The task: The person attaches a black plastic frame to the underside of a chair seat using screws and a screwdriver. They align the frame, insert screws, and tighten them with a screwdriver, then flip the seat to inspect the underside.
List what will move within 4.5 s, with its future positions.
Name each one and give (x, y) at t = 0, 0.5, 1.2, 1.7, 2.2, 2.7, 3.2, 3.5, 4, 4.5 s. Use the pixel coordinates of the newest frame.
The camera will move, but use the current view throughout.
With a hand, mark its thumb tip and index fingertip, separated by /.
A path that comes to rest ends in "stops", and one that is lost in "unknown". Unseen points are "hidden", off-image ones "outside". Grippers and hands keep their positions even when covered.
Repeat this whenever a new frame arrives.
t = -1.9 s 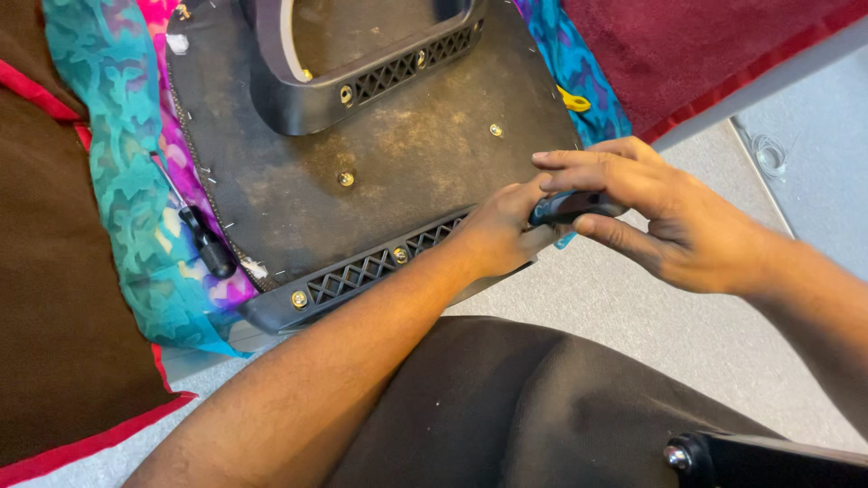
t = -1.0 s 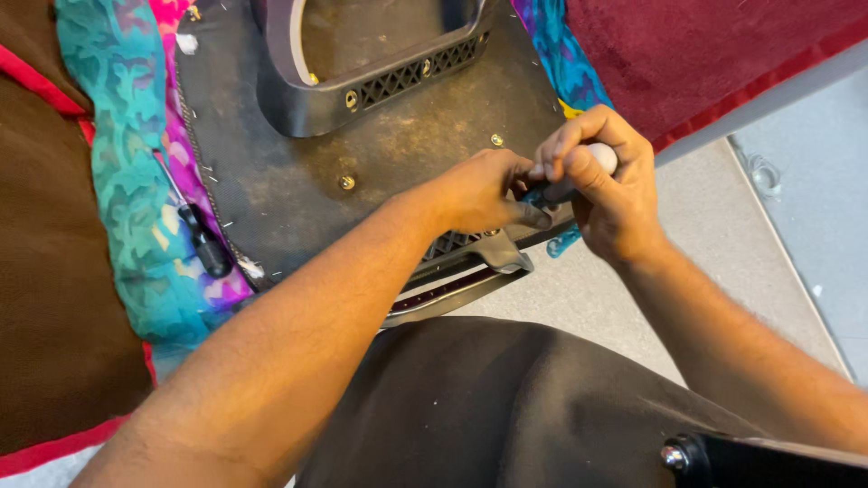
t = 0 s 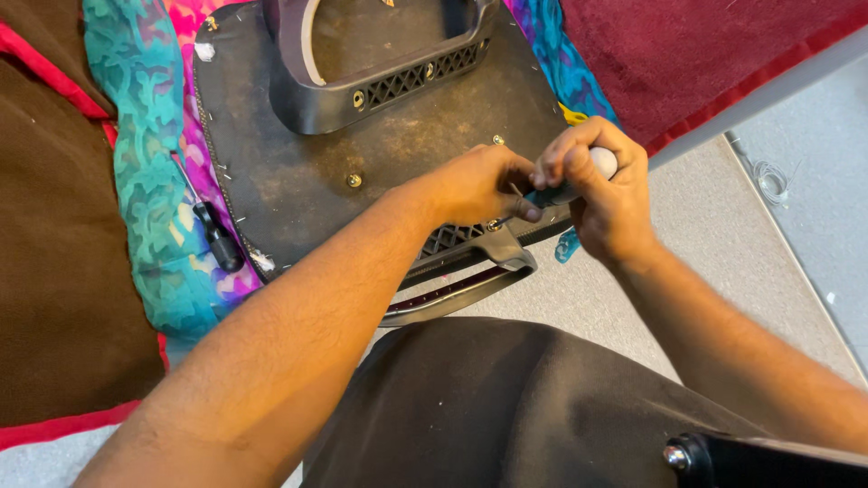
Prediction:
teal-handled screwdriver: (553, 194) (549, 196) (580, 203) (557, 221) (569, 220) (552, 229) (566, 218) (573, 219) (557, 214) (571, 215)
black plastic armrest frame: (448, 240) (473, 229) (409, 254) (443, 247) (456, 253) (451, 252) stops
left hand: (539, 223)/(542, 196) (486, 250)/(496, 184) (402, 278)/(390, 267) (455, 296)/(443, 226) (452, 289)/(458, 228) (461, 283)/(461, 220) (458, 279)/(465, 223) (454, 276)/(464, 222) (460, 273)/(464, 214) (459, 273)/(467, 215)
right hand: (566, 144)/(564, 158) (589, 121)/(584, 151) (585, 228)/(583, 198) (586, 238)/(552, 216) (572, 234)/(569, 214) (572, 253)/(543, 220) (559, 238)/(552, 202) (574, 213)/(571, 211) (587, 238)/(561, 204) (568, 215)/(569, 204)

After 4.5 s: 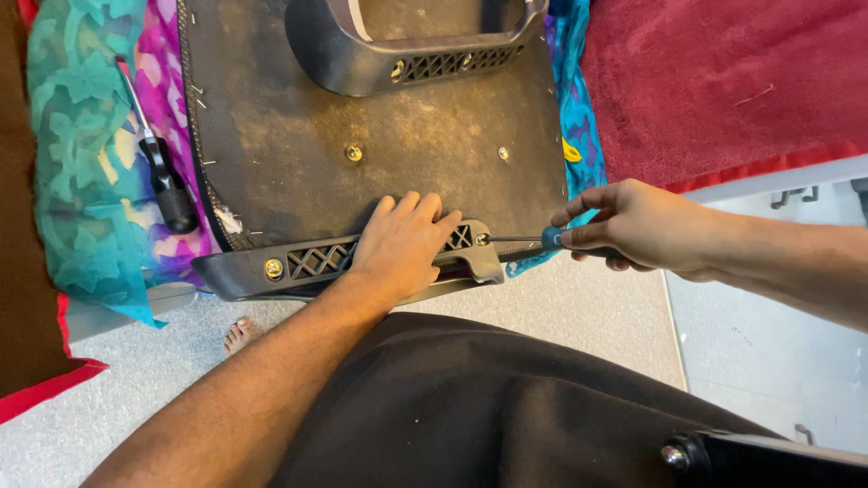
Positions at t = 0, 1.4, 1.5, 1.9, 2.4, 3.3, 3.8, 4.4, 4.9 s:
teal-handled screwdriver: (559, 239) (584, 239) (578, 243) (488, 235) (479, 239) (484, 235) (473, 244) (485, 232) (472, 247)
black plastic armrest frame: (437, 243) (432, 241) (421, 244) (395, 246) (397, 245) stops
left hand: (435, 271)/(456, 215) (438, 275)/(441, 202) (419, 277)/(419, 213) (393, 278)/(375, 229) (398, 277)/(377, 229) (392, 282)/(387, 229) (395, 276)/(388, 220) stops
right hand: (559, 238)/(556, 228) (579, 263)/(574, 228) (577, 265)/(568, 227) (497, 263)/(477, 219) (489, 263)/(469, 222) (491, 238)/(486, 235) (509, 272)/(461, 236) (489, 244)/(490, 230) (496, 280)/(456, 241)

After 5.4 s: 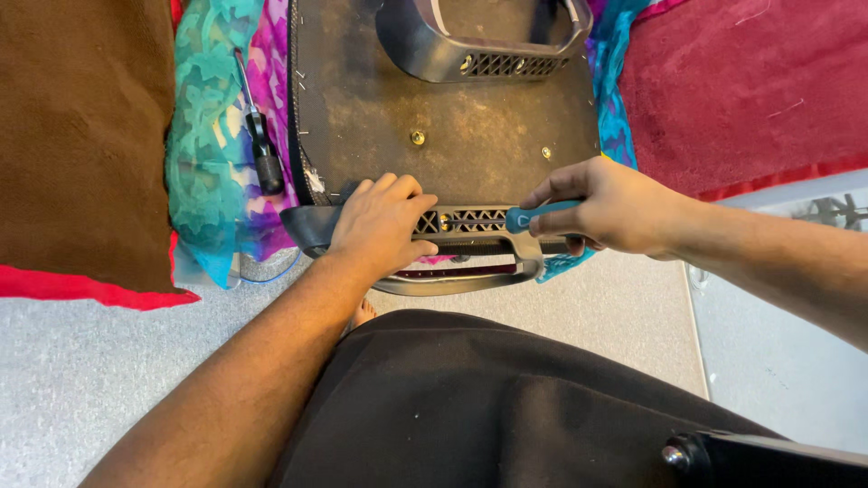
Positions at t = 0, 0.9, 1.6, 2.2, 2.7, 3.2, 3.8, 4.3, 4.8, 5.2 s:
teal-handled screwdriver: (526, 218) (421, 212) (412, 209) (385, 222) (418, 202) (405, 235) (385, 212) (398, 196) (399, 198) (436, 224)
black plastic armrest frame: (448, 221) (423, 229) (425, 232) (413, 231) (433, 226) (412, 233) (419, 226) (434, 231) (433, 231) (415, 226)
left hand: (433, 253)/(434, 199) (355, 257)/(317, 212) (358, 260)/(321, 215) (357, 258)/(324, 216) (356, 256)/(324, 213) stops
right hand: (527, 228)/(524, 214) (435, 238)/(403, 202) (424, 236)/(399, 200) (419, 234)/(383, 208) (435, 221)/(418, 190) (429, 258)/(402, 222) (433, 224)/(382, 204) (405, 228)/(397, 181) (403, 222)/(392, 191) (445, 230)/(437, 219)

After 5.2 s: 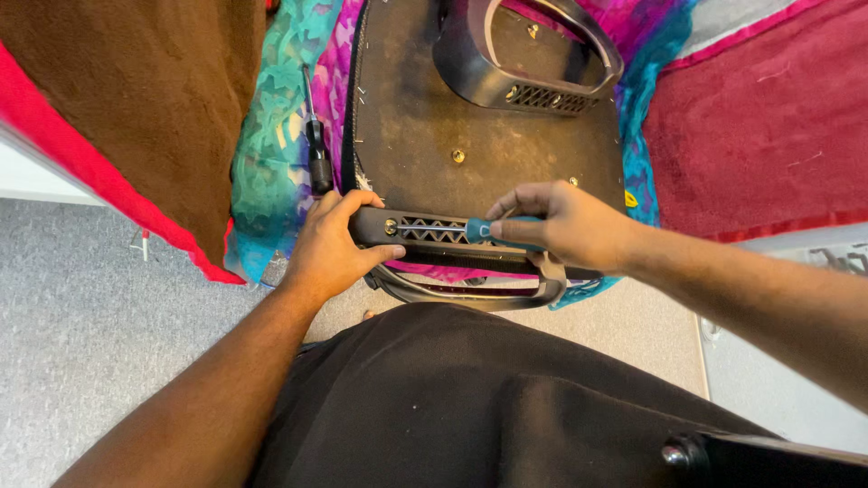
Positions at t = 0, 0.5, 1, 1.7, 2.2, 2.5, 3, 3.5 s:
teal-handled screwdriver: (486, 230) (595, 281) (590, 288) (565, 219) (552, 216) (552, 214) (354, 109) (247, 122)
black padded chair seat: (488, 133) (488, 133) (488, 133) (510, 136) (523, 138) (529, 139) (566, 152) (512, 151)
black plastic armrest frame: (458, 233) (471, 246) (478, 249) (494, 230) (492, 236) (481, 235) (486, 237) (456, 245)
left hand: (397, 254)/(377, 209) (377, 205)/(341, 175) (414, 205)/(390, 165) (500, 232)/(478, 190) (496, 235)/(474, 193) (435, 166)/(419, 149) (414, 122)/(400, 108) (281, 163)/(257, 103)
right hand: (495, 236)/(486, 227) (596, 290)/(595, 271) (587, 289)/(599, 280) (575, 231)/(593, 205) (564, 231)/(575, 204) (563, 227)/(572, 202) (510, 237)/(504, 184) (583, 268)/(581, 266)

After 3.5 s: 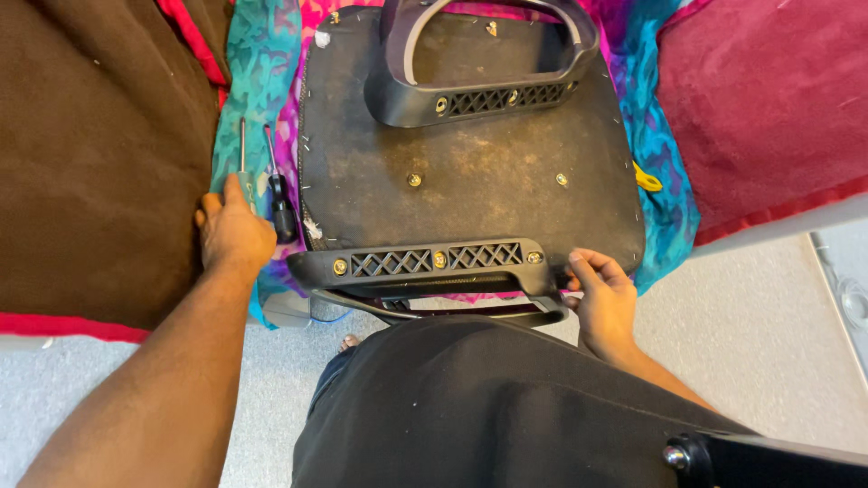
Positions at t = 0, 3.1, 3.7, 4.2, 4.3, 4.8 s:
teal-handled screwdriver: (247, 187) (216, 189) stops
black padded chair seat: (468, 153) (565, 185) (521, 167) (522, 143) (514, 144) (495, 127)
black plastic armrest frame: (438, 259) (715, 347) (701, 241) (690, 163) (688, 157) (689, 143)
black plastic armrest frame: (499, 99) hidden (232, 204) (296, 126) (286, 132) (261, 110)
brass screw: hidden hidden hidden (340, 111) (329, 117) (324, 120)
right hand: (575, 258)/(575, 255) (672, 141)/(649, 135) (673, 114)/(651, 119) (662, 96)/(643, 107) (663, 91)/(645, 104) (677, 81)/(654, 86)

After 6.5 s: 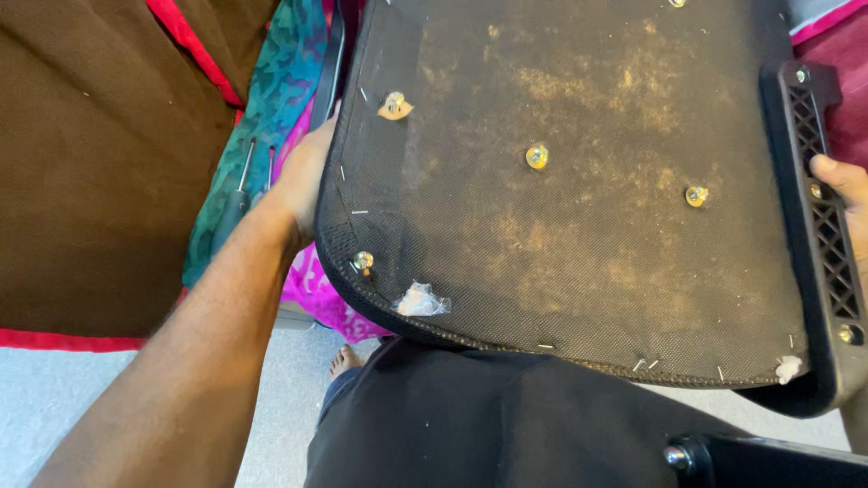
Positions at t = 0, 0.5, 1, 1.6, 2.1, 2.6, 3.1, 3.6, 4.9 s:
black padded chair seat: (583, 138) (596, 129) (586, 121) (589, 109) (534, 169) (556, 107) (563, 118) (567, 103) (584, 94)
black plastic armrest frame: (819, 203) (832, 216) (844, 197) (839, 196) (762, 180) (771, 178) (777, 187) (770, 177) (736, 165)
black plastic armrest frame: (332, 68) hidden hidden hidden hidden hidden hidden hidden (304, 9)
brass screw: (395, 102) (416, 38) (407, 49) (421, 55) (377, 83) (375, 83) (373, 84) hidden hidden
left hand: (350, 116)/(382, 126) (378, 171)/(397, 171) (277, 49)/(418, 60) (349, 94)/(404, 93) (324, 122)/(374, 111) (320, 122)/(375, 120) (318, 111)/(370, 118) (302, 80)/(382, 92) (310, 97)/(396, 96)
right hand: (817, 177)/(775, 195) (845, 182)/(801, 194) (851, 152)/(805, 192) (802, 136)/(818, 97) (413, 126)/(400, 47) (358, 86)/(383, 81) (354, 100)/(365, 77) (363, 82)/(366, 78) (373, 67)/(380, 48)

